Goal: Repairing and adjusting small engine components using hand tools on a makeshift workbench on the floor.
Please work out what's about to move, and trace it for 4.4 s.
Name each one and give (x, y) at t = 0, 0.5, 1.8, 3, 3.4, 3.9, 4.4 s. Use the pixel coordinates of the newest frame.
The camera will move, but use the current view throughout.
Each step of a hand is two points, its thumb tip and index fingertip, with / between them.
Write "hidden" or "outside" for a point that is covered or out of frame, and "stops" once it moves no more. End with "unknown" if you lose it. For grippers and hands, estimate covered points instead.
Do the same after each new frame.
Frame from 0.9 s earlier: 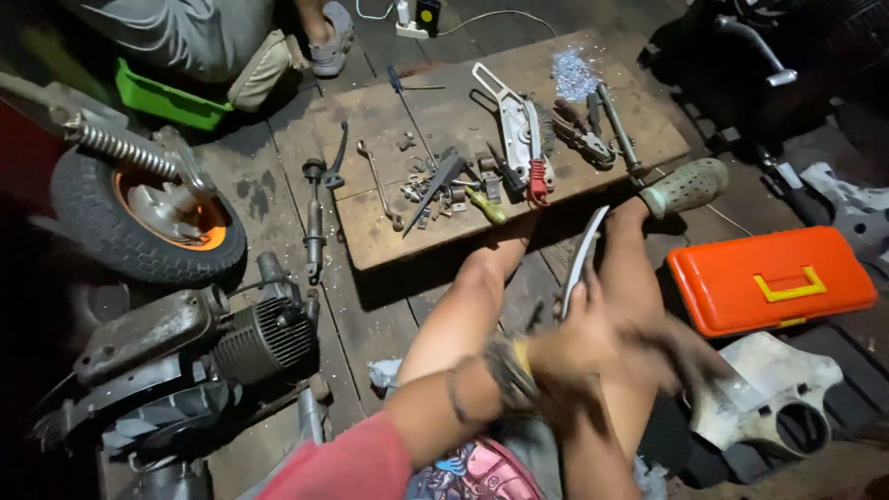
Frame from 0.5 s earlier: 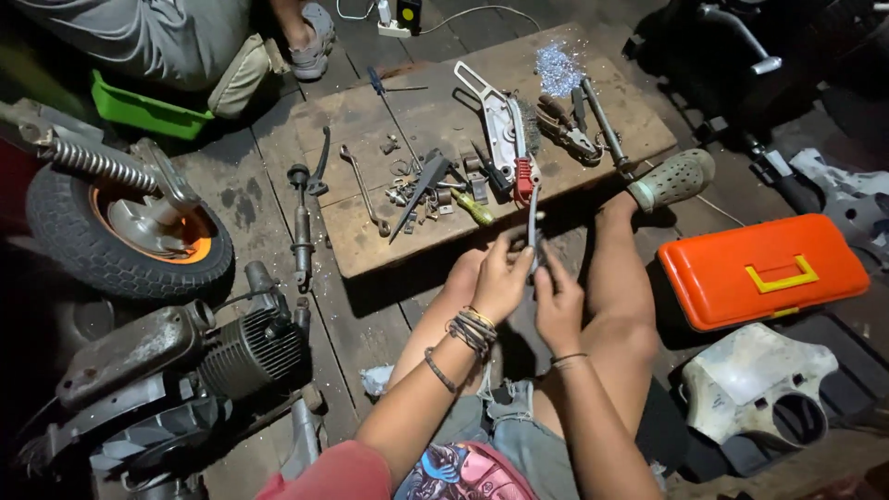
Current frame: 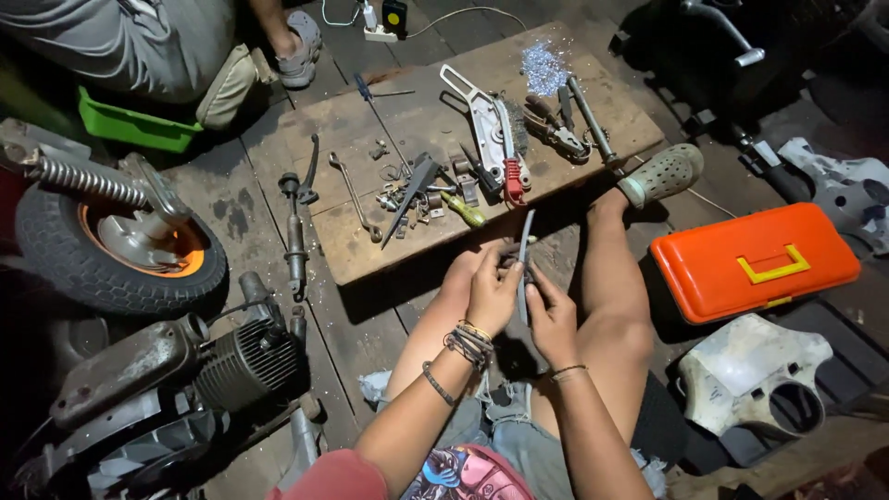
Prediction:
left hand: (518, 266)/(516, 248) (516, 273)/(515, 256) (528, 273)/(525, 262) (529, 263)/(529, 248) (532, 266)/(530, 249) (524, 273)/(518, 261) (513, 281)/(511, 269)
right hand: (531, 287)/(531, 264) (530, 297)/(528, 274) (539, 287)/(542, 271) (544, 293)/(544, 275) (544, 292)/(546, 276) (536, 299)/(536, 280) unknown

